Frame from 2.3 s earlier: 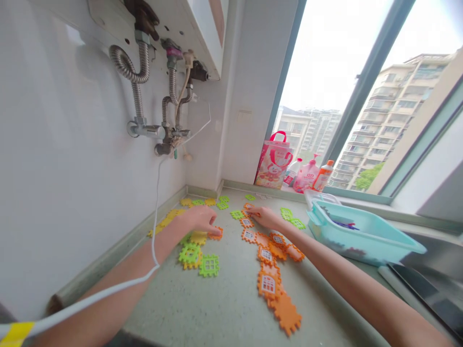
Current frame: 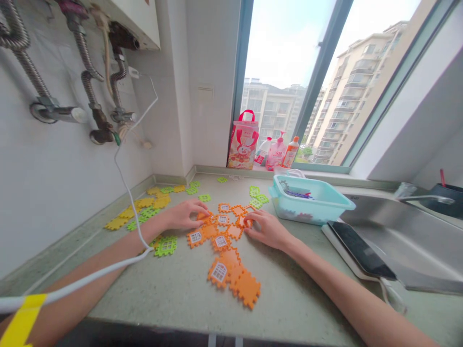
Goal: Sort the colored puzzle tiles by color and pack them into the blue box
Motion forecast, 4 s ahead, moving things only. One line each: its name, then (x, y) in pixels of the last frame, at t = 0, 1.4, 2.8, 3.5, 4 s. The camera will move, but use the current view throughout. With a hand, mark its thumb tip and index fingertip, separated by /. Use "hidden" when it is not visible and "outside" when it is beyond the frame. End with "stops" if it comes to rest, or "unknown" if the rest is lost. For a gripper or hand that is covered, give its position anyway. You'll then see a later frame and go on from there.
stack of orange puzzle tiles: (203, 216) (194, 223) (200, 222) (197, 206) (216, 240)
stack of orange puzzle tiles: (245, 223) (243, 247) (247, 266) (246, 264) (247, 262)
left hand: (202, 224)/(208, 218) (192, 233)/(201, 220) (203, 232)/(205, 223) (201, 216)/(203, 205) (219, 259)/(230, 234)
right hand: (246, 229)/(244, 227) (252, 260)/(242, 250) (248, 288)/(244, 271) (251, 283)/(246, 267) (250, 284)/(245, 263)

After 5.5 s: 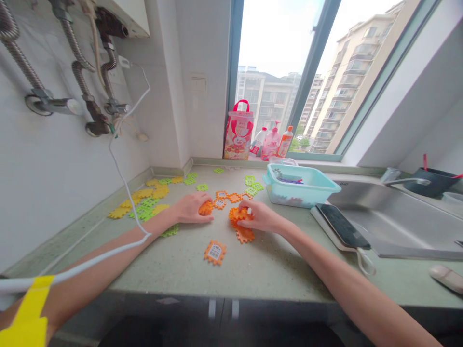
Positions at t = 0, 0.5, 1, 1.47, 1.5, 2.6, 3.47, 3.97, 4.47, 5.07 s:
stack of orange puzzle tiles: (206, 207) (207, 204) (212, 210) (212, 210) (212, 210) (213, 209) (206, 201) (242, 156) hidden hidden
stack of orange puzzle tiles: (239, 216) (240, 228) (238, 229) (234, 224) (234, 224) (295, 162) hidden hidden hidden hidden
orange tile with white window: (215, 252) (215, 252) (215, 252) (215, 252) (215, 252) (215, 252) (215, 252) (219, 225) (233, 213) (249, 201)
left hand: (212, 218)/(212, 205) (212, 212)/(213, 202) (217, 221)/(221, 205) (217, 220)/(219, 207) (217, 220)/(219, 207) (211, 216)/(218, 205) (208, 210)/(213, 197) (249, 162)/(248, 153) (315, 168)/(299, 172) (236, 214)/(240, 205)
right hand: (239, 223)/(240, 214) (241, 242)/(238, 228) (245, 240)/(234, 230) (228, 236)/(235, 222) (228, 234)/(235, 222) (284, 169)/(292, 157) (237, 210)/(236, 211) (219, 236)/(212, 224) (230, 224)/(224, 218) (246, 205)/(241, 191)

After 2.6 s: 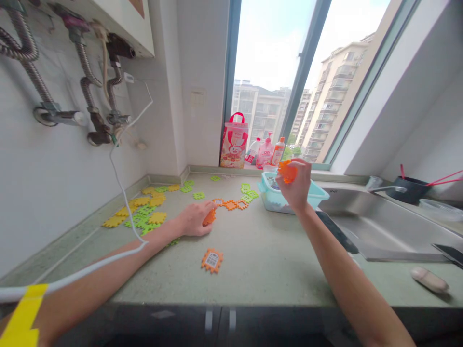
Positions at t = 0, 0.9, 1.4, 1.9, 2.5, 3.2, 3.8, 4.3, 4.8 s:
stack of orange puzzle tiles: (210, 217) (203, 208) (238, 165) hidden hidden hidden hidden hidden hidden
orange tile with white window: (212, 259) (212, 259) (215, 232) (230, 221) (244, 209) (245, 222) (249, 219) (232, 226) (234, 226)
orange frame tile: (218, 202) (218, 202) (218, 202) hidden hidden (212, 220) (230, 227) hidden hidden
orange frame tile: (231, 204) (231, 204) (231, 204) (231, 204) (231, 204) (231, 204) (231, 204) (227, 229) (231, 230)
left hand: (209, 224)/(215, 213) (205, 218)/(210, 205) (245, 171)/(243, 163) (306, 177)/(292, 180) (233, 221)/(236, 212) (211, 224)/(215, 209) (229, 235)/(235, 230) (219, 220)/(212, 218) (226, 226)/(230, 213)
right hand: (277, 178)/(284, 167) (234, 217)/(232, 218) (217, 244)/(209, 232) (227, 232)/(221, 225) (242, 212)/(238, 199) (241, 232)/(235, 221) (251, 225)/(242, 217) (234, 234)/(228, 225) (234, 234)/(227, 227)

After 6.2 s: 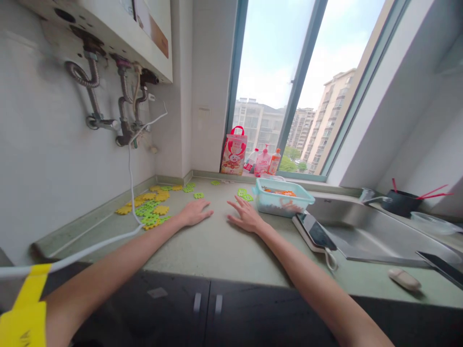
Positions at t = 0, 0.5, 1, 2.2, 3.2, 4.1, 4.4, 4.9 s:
left hand: (212, 212)/(209, 204) (216, 213)/(214, 204) (173, 238)/(176, 216) (128, 248)/(134, 239) (150, 221)/(153, 218) (186, 187)/(177, 179) (187, 193)/(185, 181) (205, 192)/(199, 187)
right hand: (228, 218)/(227, 203) (227, 199)/(233, 186) (229, 193)/(235, 190) (171, 207)/(169, 200) (202, 230)/(194, 226) (228, 217)/(223, 212) (227, 220)/(222, 213) (228, 204)/(228, 196)

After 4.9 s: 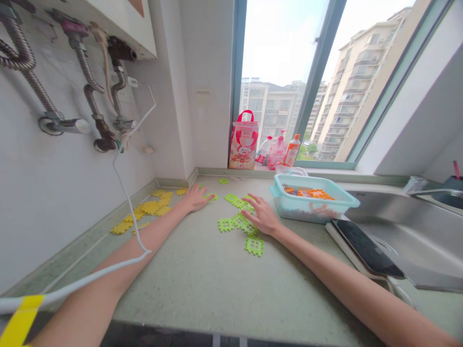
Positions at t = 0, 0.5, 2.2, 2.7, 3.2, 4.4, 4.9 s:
stack of green puzzle tiles: hidden hidden (219, 211) (201, 209) (199, 211) (202, 217) (211, 230)
stack of green puzzle tiles: hidden hidden (269, 241) (271, 238) (273, 233) (260, 223) (259, 218)
green frame tile: (224, 180) (224, 182) (257, 212) stops
left hand: (213, 196)/(206, 189) (225, 225)/(225, 209) (208, 214)/(217, 211) (193, 221)/(198, 214) (195, 219)/(204, 205) (198, 224)/(200, 216) (208, 242)/(210, 229)
right hand: (242, 212)/(240, 201) (219, 186)/(221, 179) (263, 219)/(256, 215) (278, 241)/(267, 237) (280, 239)/(269, 233) (260, 231)/(254, 226) (265, 227)/(258, 221)

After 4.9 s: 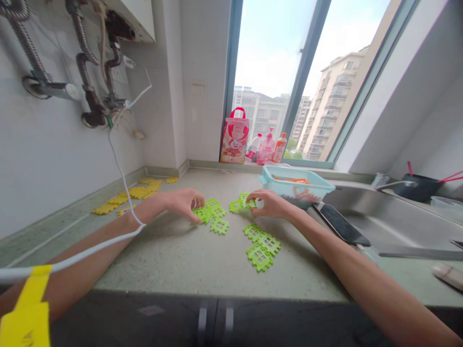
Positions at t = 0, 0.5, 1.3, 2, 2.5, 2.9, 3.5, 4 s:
stack of green puzzle tiles: (200, 211) (207, 208) (215, 204) (216, 205) (220, 204) (217, 206) stops
stack of green puzzle tiles: (247, 201) (242, 207) (243, 209) (281, 178) hidden hidden hidden hidden
right hand: (253, 209)/(246, 204) (246, 208)/(239, 202) (246, 217)/(241, 209) (294, 167)/(294, 172) (242, 201)/(236, 192) (240, 204)/(237, 198) (241, 209)/(234, 197) (237, 206)/(240, 200)

